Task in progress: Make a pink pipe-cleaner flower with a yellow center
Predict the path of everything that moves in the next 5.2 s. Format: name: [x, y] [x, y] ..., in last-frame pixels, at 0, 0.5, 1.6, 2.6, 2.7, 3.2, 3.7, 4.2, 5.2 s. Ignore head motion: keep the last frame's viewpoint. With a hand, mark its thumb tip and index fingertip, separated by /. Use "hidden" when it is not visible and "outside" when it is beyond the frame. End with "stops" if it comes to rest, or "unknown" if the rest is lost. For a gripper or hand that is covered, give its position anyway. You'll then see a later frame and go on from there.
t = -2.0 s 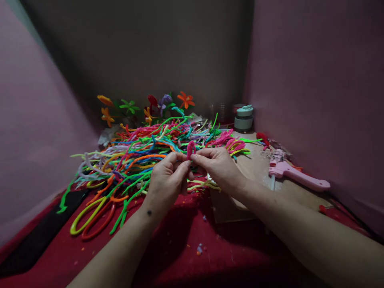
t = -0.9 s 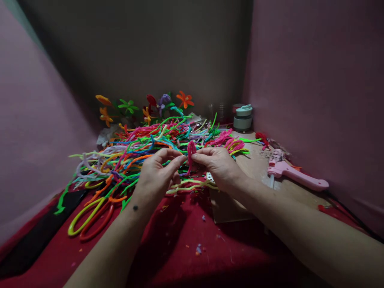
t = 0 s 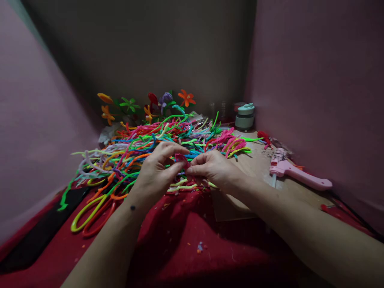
left hand: [187, 161]/[189, 154] [191, 178]/[192, 180] [187, 159]/[183, 168] [188, 160]/[183, 167] [190, 160]/[183, 167] [181, 147]/[178, 158] [176, 148]/[178, 154] [177, 156]/[176, 160] [182, 160]/[182, 168]
right hand: [187, 172]/[191, 178] [194, 182]/[201, 185] [187, 172]/[193, 178] [185, 171]/[191, 182] [184, 170]/[191, 181] [178, 164]/[186, 170] [179, 165]/[186, 173] [176, 172]/[184, 180] [180, 170]/[184, 178]

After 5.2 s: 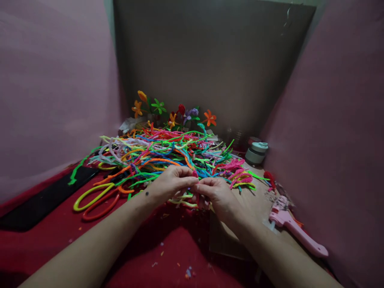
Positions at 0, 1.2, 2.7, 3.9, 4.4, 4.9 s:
small folded pink pipe-cleaner petal: [196, 177] [206, 171] [206, 175] [208, 175] stops
left hand: [198, 180]/[195, 186] [203, 181]/[201, 184] [202, 183]/[201, 185] [202, 183]/[201, 189] [200, 187]/[199, 194] [202, 186]/[199, 190]
right hand: [194, 189]/[195, 198] [203, 173]/[204, 177] [202, 179]/[203, 183] [200, 178]/[201, 180] [200, 180]/[199, 184] [203, 180]/[204, 183]

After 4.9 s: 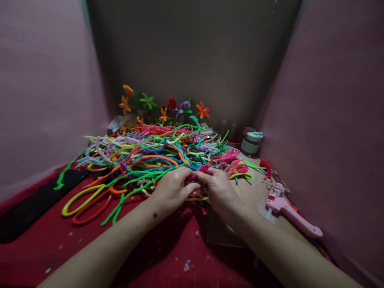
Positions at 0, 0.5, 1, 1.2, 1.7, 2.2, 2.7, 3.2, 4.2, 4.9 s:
small folded pink pipe-cleaner petal: [202, 170] [198, 176] [196, 173] [191, 163] hidden hidden hidden hidden hidden hidden
left hand: [197, 180]/[194, 184] [198, 180]/[191, 188] [198, 175]/[189, 186] [193, 170]/[187, 178] [228, 163]/[222, 170] [236, 163]/[233, 167] [223, 152]/[221, 153] [224, 155]/[222, 159] [224, 155]/[221, 151] [220, 157]/[219, 159]
right hand: [197, 174]/[198, 176] [197, 168]/[194, 171] [198, 166]/[194, 170] [199, 170]/[194, 169] [191, 212]/[189, 209] [194, 201]/[191, 201] [188, 206]/[191, 202] [185, 207]/[189, 202] [189, 200]/[192, 202] [200, 182]/[196, 193]

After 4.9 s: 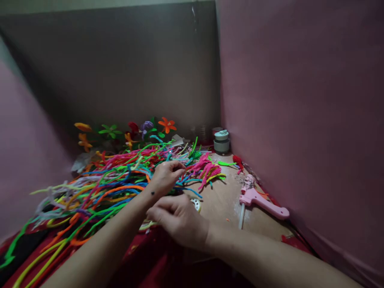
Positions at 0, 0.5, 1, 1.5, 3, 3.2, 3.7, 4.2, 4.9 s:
long pink pipe cleaner: hidden hidden hidden hidden [126, 107] [124, 96] [112, 149] [144, 182] [142, 198]
left hand: [186, 170]/[187, 171] [115, 177]/[120, 177] [107, 183]/[109, 169] [120, 193]/[125, 185] [119, 194]/[124, 185] [115, 190]/[114, 177] [92, 185]/[101, 177] [107, 183]/[108, 183] [100, 188]/[95, 187]

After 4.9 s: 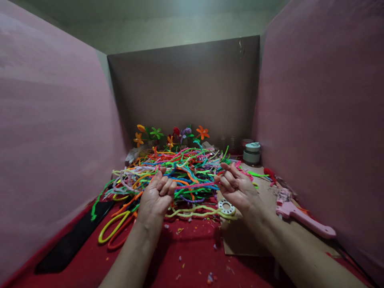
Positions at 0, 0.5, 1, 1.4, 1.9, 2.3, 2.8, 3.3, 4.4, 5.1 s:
long pink pipe cleaner: [195, 186] [188, 178] [190, 189] [192, 189] [188, 189] [185, 188] [192, 185] [193, 183] [191, 177] [203, 179]
left hand: [162, 174]/[163, 171] [153, 173]/[153, 170] [154, 175]/[156, 174] [157, 172]/[160, 172] [149, 175]/[146, 175] [139, 175]/[136, 175] [150, 171]/[154, 173] [154, 172]/[160, 168] [194, 176]/[194, 175] [210, 184]/[207, 171]
right hand: [229, 165]/[225, 165] [227, 163]/[223, 161] [223, 170]/[219, 172] [226, 170]/[220, 168] [226, 170]/[221, 169] [224, 171]/[218, 172] [237, 161]/[229, 157] [236, 168]/[234, 161] [212, 175]/[210, 171] [211, 175]/[206, 175]

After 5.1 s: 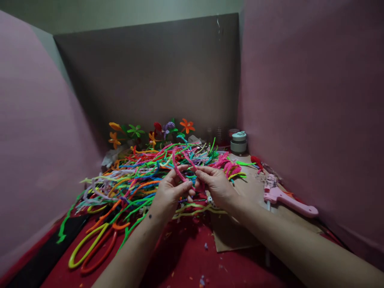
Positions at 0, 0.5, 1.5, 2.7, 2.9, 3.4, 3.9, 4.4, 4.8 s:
long pink pipe cleaner: [187, 178] [181, 177] [176, 177] [174, 177] [170, 176] [172, 177] [173, 175] [174, 177] [176, 178]
left hand: [195, 182]/[192, 168] [187, 177]/[189, 175] [185, 178]/[184, 181] [181, 179]/[180, 178] [178, 180]/[176, 177] [183, 185]/[182, 181] [186, 184]/[186, 186] [188, 182]/[186, 189] [191, 185]/[189, 189]
right hand: [195, 173]/[192, 173] [191, 181]/[188, 187] [190, 195]/[195, 206] [191, 197]/[195, 197] [193, 192]/[192, 196] [192, 196]/[190, 191] [192, 191]/[192, 188] [192, 196]/[195, 203] [190, 193]/[191, 199]

